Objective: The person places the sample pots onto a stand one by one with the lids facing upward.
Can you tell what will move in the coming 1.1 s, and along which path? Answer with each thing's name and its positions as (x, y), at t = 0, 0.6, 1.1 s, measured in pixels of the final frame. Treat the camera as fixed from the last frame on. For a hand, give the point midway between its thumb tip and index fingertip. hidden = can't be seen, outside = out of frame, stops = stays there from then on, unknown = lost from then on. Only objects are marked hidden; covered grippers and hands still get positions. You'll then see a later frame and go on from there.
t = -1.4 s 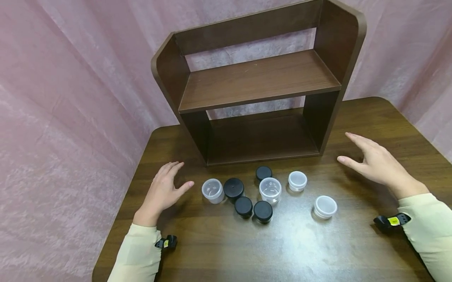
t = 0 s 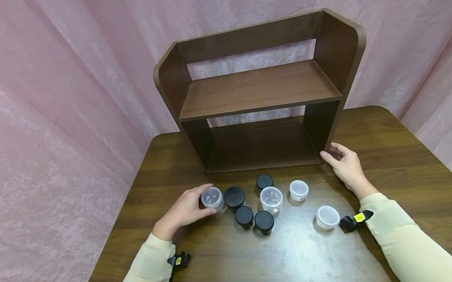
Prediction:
large clear plastic pot: (213, 200) (212, 185) (236, 149)
left hand: (213, 197) (211, 185) (235, 147)

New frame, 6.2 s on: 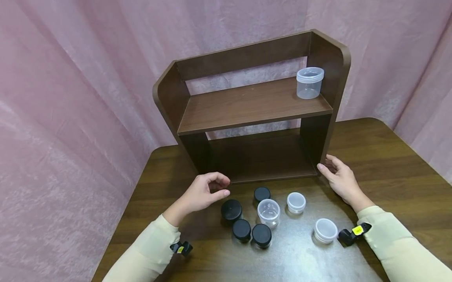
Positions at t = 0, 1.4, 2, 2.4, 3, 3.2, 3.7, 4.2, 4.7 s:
large black pot: (232, 211) (232, 211) (232, 211) (231, 210) (233, 202) (236, 198) (244, 190) (263, 178) (286, 145)
left hand: (227, 188) (227, 209) (228, 209) (226, 208) (228, 200) (231, 196) (238, 184) (257, 173) (276, 142)

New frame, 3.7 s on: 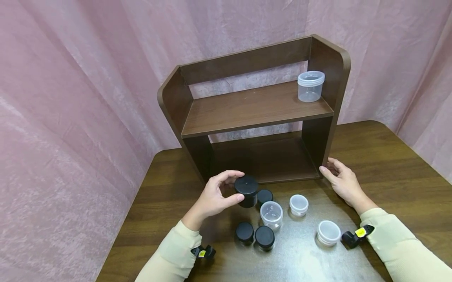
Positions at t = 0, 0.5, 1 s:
large black pot: (246, 191) (265, 179) (288, 147)
left hand: (241, 186) (259, 174) (278, 143)

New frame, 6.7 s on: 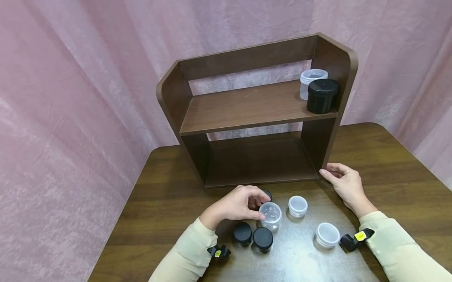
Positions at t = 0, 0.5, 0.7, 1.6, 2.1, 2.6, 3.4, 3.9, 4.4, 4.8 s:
large clear plastic pot: (270, 216) (272, 217) (272, 217) (273, 218) (273, 215) (271, 207) (263, 195) (259, 185) (259, 165) (265, 136)
left hand: (265, 209) (268, 213) (268, 214) (269, 216) (269, 213) (266, 205) (258, 192) (252, 183) (251, 162) (256, 131)

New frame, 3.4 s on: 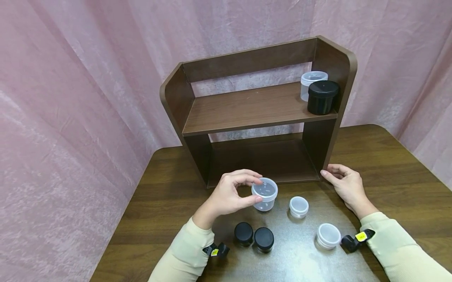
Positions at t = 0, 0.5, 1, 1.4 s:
large clear plastic pot: (264, 194) (259, 184) (259, 164) (266, 135)
left hand: (259, 192) (253, 183) (251, 162) (256, 131)

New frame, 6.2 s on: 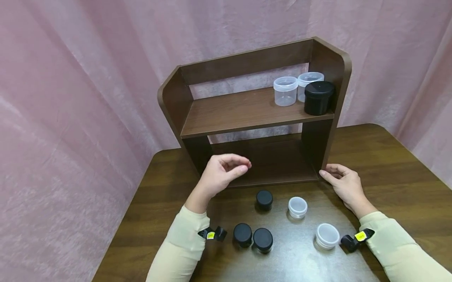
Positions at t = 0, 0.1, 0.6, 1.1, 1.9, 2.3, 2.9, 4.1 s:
small black pot: (264, 200) (264, 200) (264, 200) (264, 200) (264, 200) (264, 201) (262, 199) (252, 185)
left hand: (247, 166) (247, 179) (253, 193) (257, 196) (261, 200) (261, 200) (259, 198) (248, 182)

